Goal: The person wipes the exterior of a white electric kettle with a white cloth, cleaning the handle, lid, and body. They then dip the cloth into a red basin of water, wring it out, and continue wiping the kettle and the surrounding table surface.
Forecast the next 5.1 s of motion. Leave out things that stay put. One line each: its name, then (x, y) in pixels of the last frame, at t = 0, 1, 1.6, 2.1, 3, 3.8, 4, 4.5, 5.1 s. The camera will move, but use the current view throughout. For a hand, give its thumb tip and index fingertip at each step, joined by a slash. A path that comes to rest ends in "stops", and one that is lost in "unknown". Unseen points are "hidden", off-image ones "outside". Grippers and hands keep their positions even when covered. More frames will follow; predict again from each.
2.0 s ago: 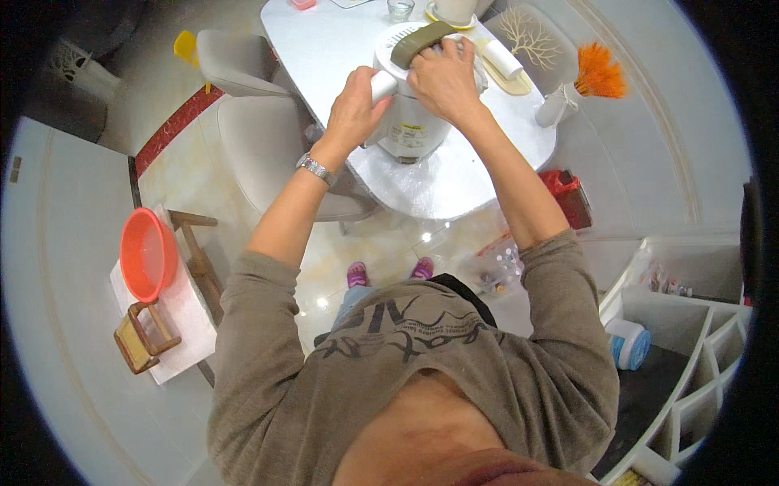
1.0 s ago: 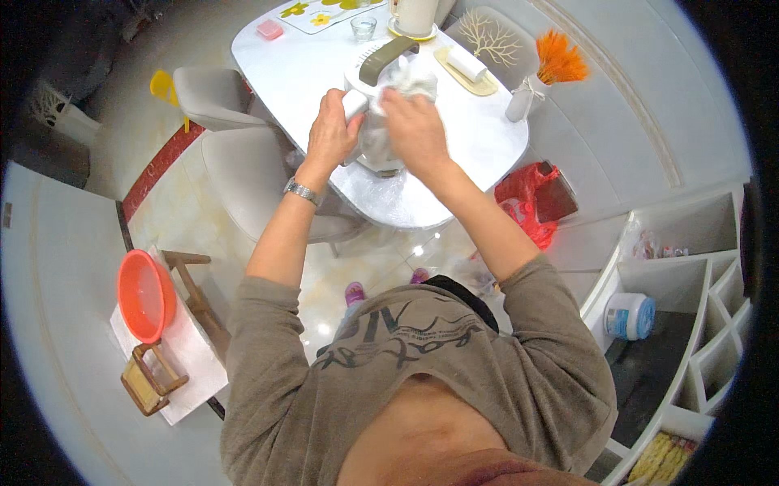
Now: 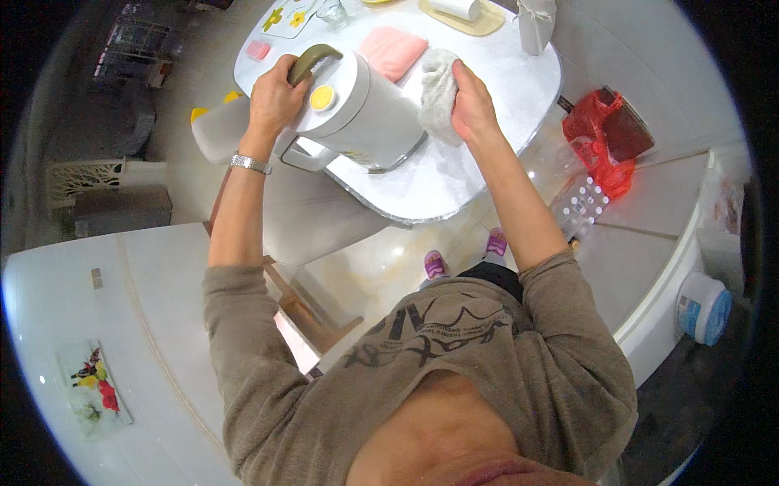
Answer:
white electric kettle with olive handle: (353, 112) (361, 102) (354, 105) (359, 99) (363, 105) (354, 112) (350, 110) (342, 126) (354, 123)
white cloth: (438, 97) (430, 99) (411, 63) (422, 98) (434, 101) (400, 73) (404, 80) (417, 104) (381, 80)
left hand: (305, 77)/(297, 65) (312, 76)/(302, 70) (303, 85)/(293, 80) (293, 84)/(289, 77) (298, 78)/(291, 72) (283, 88)/(281, 78) (283, 85)/(280, 77) (273, 107)/(279, 89) (277, 106)/(277, 99)
right hand: (456, 61)/(432, 57) (382, 65)/(374, 62) (349, 54)/(335, 59) (369, 106)/(383, 76) (404, 97)/(401, 88) (331, 50)/(327, 70) (358, 61)/(353, 78) (382, 94)/(374, 96) (333, 81)/(325, 64)

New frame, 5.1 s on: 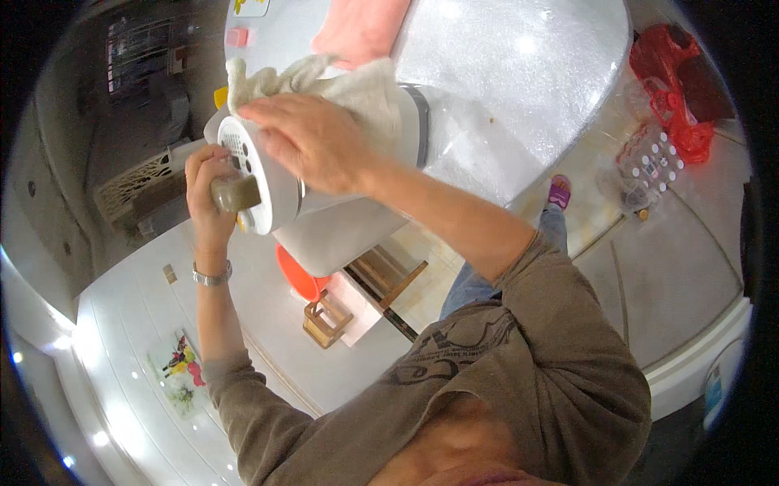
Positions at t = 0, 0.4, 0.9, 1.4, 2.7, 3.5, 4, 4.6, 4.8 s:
white electric kettle with olive handle: (326, 164) (328, 157) (331, 158) (329, 134) (350, 93) (333, 122) (335, 118) (335, 118) (328, 122)
white cloth: (341, 97) (411, 80) (411, 85) (410, 92) (394, 161) (414, 261) (411, 249) (294, 185) (301, 219)
left hand: (234, 173)/(228, 172) (240, 177)/(226, 177) (240, 177)/(231, 176) (235, 163)/(233, 158) (233, 141)/(226, 123) (224, 184)/(201, 151) (398, 287)/(399, 259) (201, 154)/(193, 130) (232, 118)/(247, 103)
right hand: (269, 141)/(255, 111) (365, 85)/(360, 83) (276, 106)/(280, 101) (374, 119)/(374, 88) (382, 194)/(364, 176) (424, 245)/(386, 208) (444, 233)/(438, 195) (264, 172)/(242, 165) (269, 188)/(260, 193)

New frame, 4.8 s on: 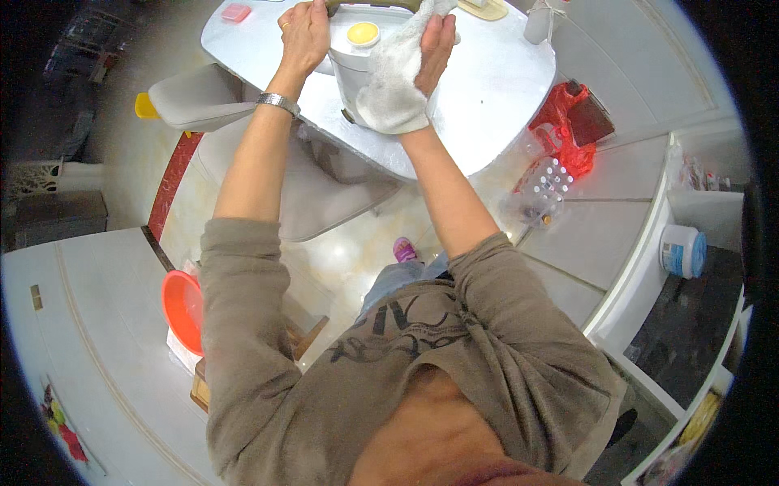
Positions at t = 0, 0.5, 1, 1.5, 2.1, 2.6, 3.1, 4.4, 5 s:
white electric kettle with olive handle: (369, 63) (382, 63) (396, 68) (396, 61) (395, 78) (387, 77) (380, 72) (388, 74) (384, 76)
white cloth: (396, 79) (410, 122) (458, 114) (380, 108) (431, 140) (448, 78) hidden (354, 160) (388, 186)
left hand: (314, 5)/(316, 12) (312, 2)/(312, 12) (322, 6)/(325, 4) (330, 9)/(332, 5) (325, 9)/(329, 6) (309, 7)/(312, 7) (298, 8)/(301, 7) (311, 8)/outside (376, 167)/(371, 161)
right hand: (370, 44)/(435, 16) (382, 110)/(435, 86) (466, 117)/(473, 97) (353, 129)/(346, 114) (431, 136)/(422, 132) (447, 2)/(424, 11) (438, 72)/(429, 69) (371, 156)/(358, 127) (448, 70)/(451, 47)

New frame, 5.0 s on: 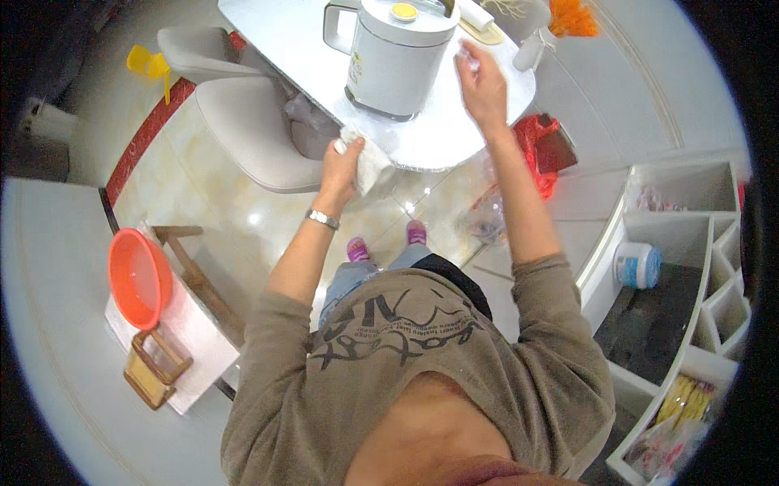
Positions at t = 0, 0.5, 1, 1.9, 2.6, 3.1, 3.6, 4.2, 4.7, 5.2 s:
white electric kettle with olive handle: (396, 55) (398, 74) (403, 73) (404, 73) (402, 74) (402, 68) stops
white cloth: (368, 162) (370, 121) (428, 119) (374, 119) (399, 127) stops
left hand: (361, 140)/(354, 138) (369, 113)/(346, 104) (430, 110)/(414, 107) (370, 108)/(361, 107) (388, 117)/(382, 118) (385, 118)/(381, 119) (386, 117)/(380, 119) (381, 119)/(376, 122) (383, 118)/(379, 121) (384, 116)/(381, 118)
right hand: (451, 60)/(457, 44) outside outside stops

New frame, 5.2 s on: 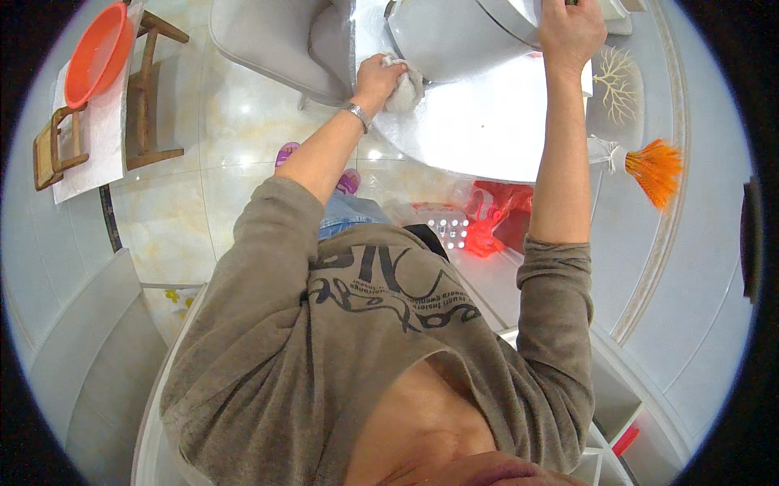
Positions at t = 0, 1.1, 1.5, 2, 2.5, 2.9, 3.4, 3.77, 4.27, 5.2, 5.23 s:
white electric kettle with olive handle: (463, 34) (469, 20) (471, 15) (465, 20) (467, 18) (471, 20) (459, 19) (463, 21) (480, 16) (494, 19) (492, 18)
white cloth: (405, 85) outside (385, 36) (395, 3) (393, 62) (393, 7) (386, 81) (384, 93) (445, 119) (501, 10) (490, 7)
left hand: (406, 66)/(402, 67) outside (381, 44)/(392, 33) outside (386, 52)/(386, 41) (390, 15)/outside (377, 73)/(392, 54) (349, 69)/(403, 50) (412, 78)/(421, 60) outside outside
right hand: outside outside outside outside outside outside outside (573, 4)/outside (453, 133)/(458, 111) (461, 12)/(481, 5) (445, 7)/outside

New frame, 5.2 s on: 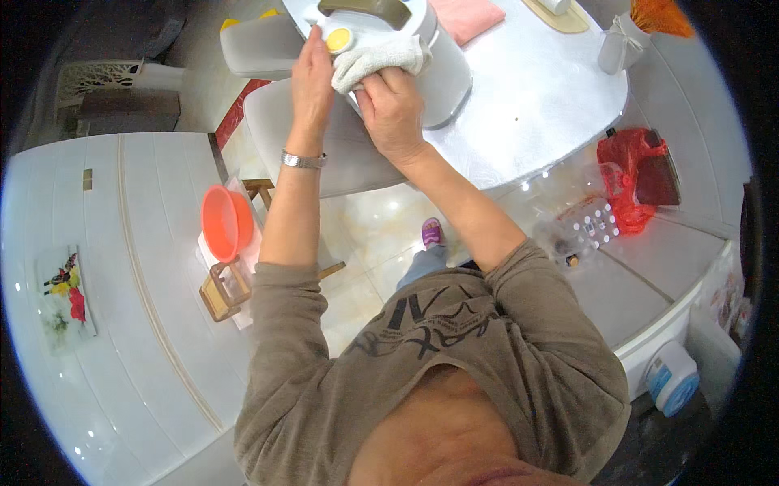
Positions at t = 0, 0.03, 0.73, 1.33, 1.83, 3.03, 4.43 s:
white electric kettle with olive handle: (396, 58) (394, 59) (375, 60) (371, 85) (390, 68) (383, 77) (412, 59)
white cloth: (377, 58) (374, 62) (402, 153) (384, 61) (463, 93) (431, 91) (466, 109)
left hand: (315, 43)/(318, 32) (317, 43)/(319, 32) (394, 139)/(397, 126) (342, 39)/(339, 14) (359, 38)/(351, 12) (377, 60)/(343, 19) outside/(343, 7)
right hand: (363, 89)/(362, 73) (357, 94)/(353, 79) (407, 144)/(420, 105) (395, 80)/(371, 54) (462, 92)/(457, 73) (428, 87)/(430, 63) (468, 109)/(463, 95)

